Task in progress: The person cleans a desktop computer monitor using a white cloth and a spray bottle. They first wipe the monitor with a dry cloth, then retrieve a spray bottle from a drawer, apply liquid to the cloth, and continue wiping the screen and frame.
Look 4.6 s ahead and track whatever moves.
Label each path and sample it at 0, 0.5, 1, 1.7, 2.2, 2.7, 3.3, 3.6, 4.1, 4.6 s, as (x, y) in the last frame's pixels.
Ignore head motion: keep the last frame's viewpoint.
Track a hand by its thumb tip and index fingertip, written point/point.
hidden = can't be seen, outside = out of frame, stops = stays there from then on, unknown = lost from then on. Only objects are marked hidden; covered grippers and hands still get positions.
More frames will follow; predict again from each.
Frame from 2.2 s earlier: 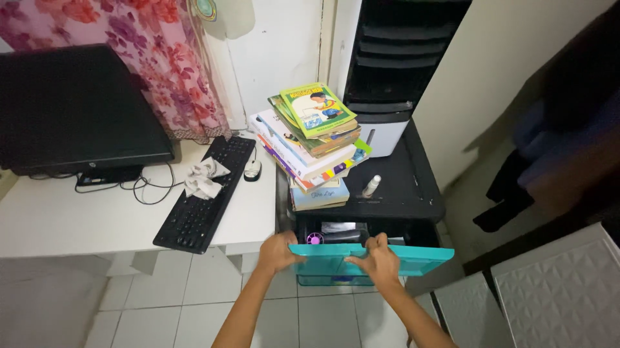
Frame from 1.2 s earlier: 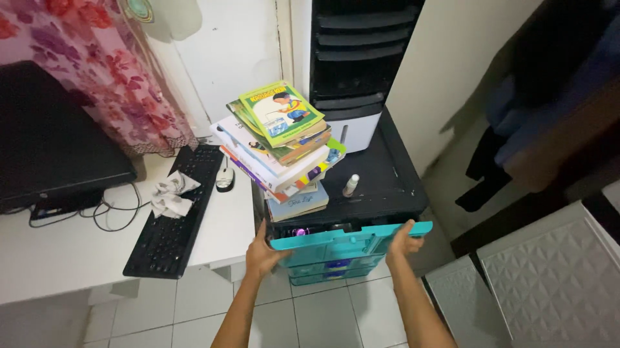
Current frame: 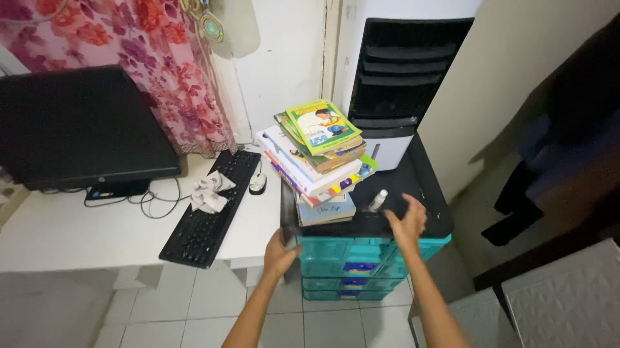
small white and red spray bottle: (378, 201) (393, 197) (183, 266) (86, 273) (88, 232) (73, 190) (5, 191) outside outside outside
white cloth with gray spots: (210, 191) (210, 191) (210, 191) (210, 191) (209, 192) (139, 179) (54, 178) (15, 190) (37, 185) (35, 195)
left hand: (300, 248)/(285, 231) (263, 244)/(262, 237) (176, 255)/(183, 243) (61, 254)/(78, 257) (73, 212)/(80, 218) (64, 167)/(69, 161) outside outside outside outside
right hand: (390, 213)/(405, 198) (388, 198)/(393, 198) (152, 283)/(161, 271) (189, 223)/(193, 217) (194, 194)/(203, 187) (128, 145)/(136, 153) (63, 166)/(69, 162) outside outside/(3, 167) outside

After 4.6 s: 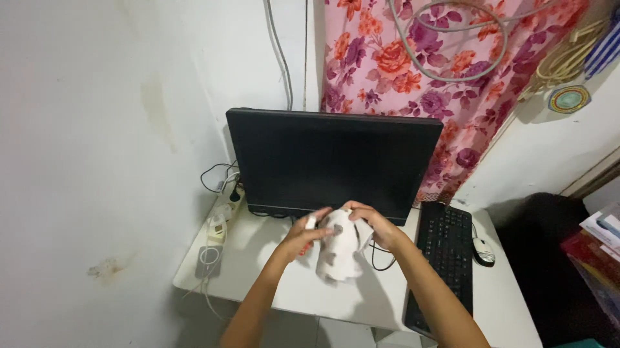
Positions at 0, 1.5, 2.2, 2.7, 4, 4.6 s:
small white and red spray bottle: (307, 236) (304, 208) (307, 209) (327, 197) (323, 222) (312, 223)
white cloth with gray spots: (340, 246) (333, 228) (316, 236) (325, 246) (302, 256) (299, 261)
small clear bottle cap: hidden hidden hidden (342, 181) (350, 206) (361, 253)
left hand: (332, 232)/(327, 215) (334, 213)/(322, 205) (321, 219)/(318, 208) (324, 227)/(322, 219) (332, 232)/(321, 235) (319, 228)/(314, 229)
right hand: (353, 219)/(342, 212) (342, 184)/(334, 194) (316, 206)/(318, 191) (338, 185)/(337, 183) (348, 198)/(350, 213) (357, 263)/(361, 257)

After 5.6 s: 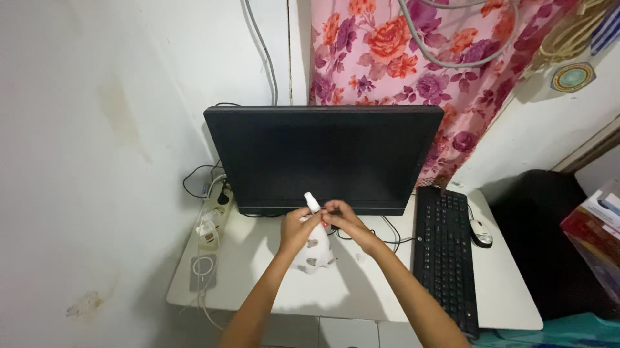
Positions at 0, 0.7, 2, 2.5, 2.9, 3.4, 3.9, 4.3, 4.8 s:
small white and red spray bottle: (317, 211) (350, 213) (371, 211) (376, 209) (377, 205) (377, 204) (372, 205) (377, 208) (393, 210)
white cloth with gray spots: (314, 249) (323, 243) (329, 214) (334, 212) (331, 210) (329, 209) (329, 211) (339, 213) (353, 215)
left hand: (327, 213)/(321, 212) (320, 204)/(315, 208) (318, 209)/(312, 197) (323, 209)/(316, 197) (322, 208)/(313, 196) (323, 210)/(312, 197) (325, 206)/(304, 193) (335, 208)/(312, 194) (349, 208)/(325, 195)
right hand: (323, 217)/(323, 208) (335, 213)/(339, 212) (366, 183)/(362, 213) (364, 188)/(367, 215) (365, 189)/(370, 216) (366, 188)/(367, 212) (361, 190)/(365, 215) (368, 194)/(372, 219) (386, 194)/(388, 219)

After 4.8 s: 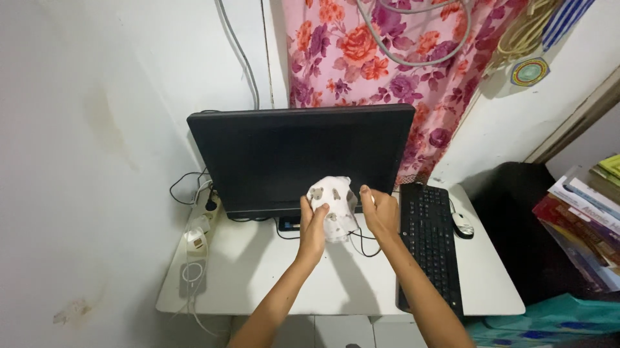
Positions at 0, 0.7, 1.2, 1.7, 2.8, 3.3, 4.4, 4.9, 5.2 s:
small white and red spray bottle: (373, 202) (384, 205) (397, 213) (439, 238) (386, 254) stops
white cloth with gray spots: (333, 207) (346, 209) (367, 212) (381, 224) (369, 228) (303, 196) (271, 111) (286, 114) (201, 118)
left hand: (328, 200)/(307, 190) (341, 205)/(325, 192) (361, 202)/(340, 191) (368, 213)/(358, 202) (349, 211)/(344, 198) (291, 178)/(290, 173) (173, 117)/(176, 108) (166, 118)/(173, 108) (161, 117)/(172, 108)
right hand: (364, 187)/(368, 210) (377, 191)/(379, 214) (395, 196)/(393, 210) (440, 226)/(438, 231) (383, 207)/(377, 209) (312, 175)/(300, 183) (269, 130)/(270, 115) (282, 136)/(283, 118) (208, 138)/(197, 124)

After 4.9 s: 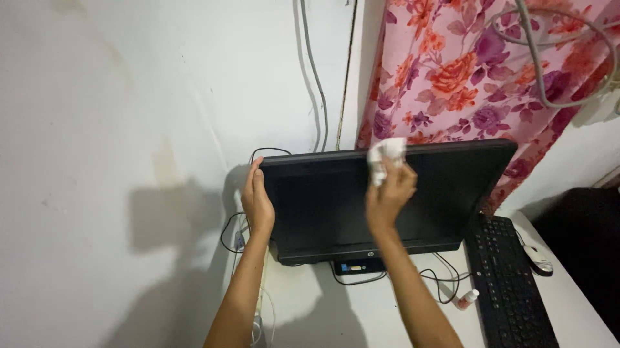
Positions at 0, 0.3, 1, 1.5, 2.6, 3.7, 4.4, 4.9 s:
white cloth with gray spots: (386, 158) (291, 168) (387, 168) (273, 172) (470, 162) (449, 162) (494, 179) (422, 178)
left hand: (258, 171)/(260, 157) (252, 170)/(257, 156) (251, 175)/(257, 159) (247, 174)/(256, 159) (325, 171)/(317, 149) (359, 170)/(351, 153) stops
right hand: (378, 182)/(386, 164) (297, 189)/(289, 175) (377, 187)/(382, 170) (279, 196)/(271, 178) (455, 176)/(469, 160) (439, 179)/(447, 162) (482, 185)/(495, 173) (411, 189)/(421, 176)

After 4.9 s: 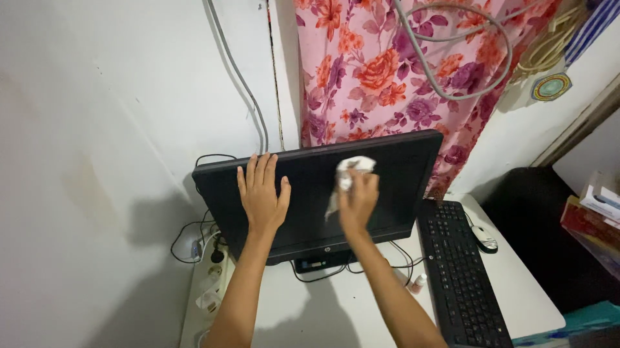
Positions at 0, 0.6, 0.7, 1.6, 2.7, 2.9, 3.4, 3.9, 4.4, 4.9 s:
white cloth with gray spots: (351, 175) (389, 182) (387, 179) (362, 175) (364, 174) (405, 166) (412, 186) (412, 188) (416, 180) (400, 227)
right hand: (342, 186)/(349, 173) (396, 180)/(396, 177) (387, 179)/(396, 176) (365, 174)/(375, 174) (367, 174)/(378, 171) (408, 166)/(419, 166) (420, 182)/(423, 191) (420, 181)/(422, 191) (424, 174)/(427, 188) (406, 222)/(405, 236)

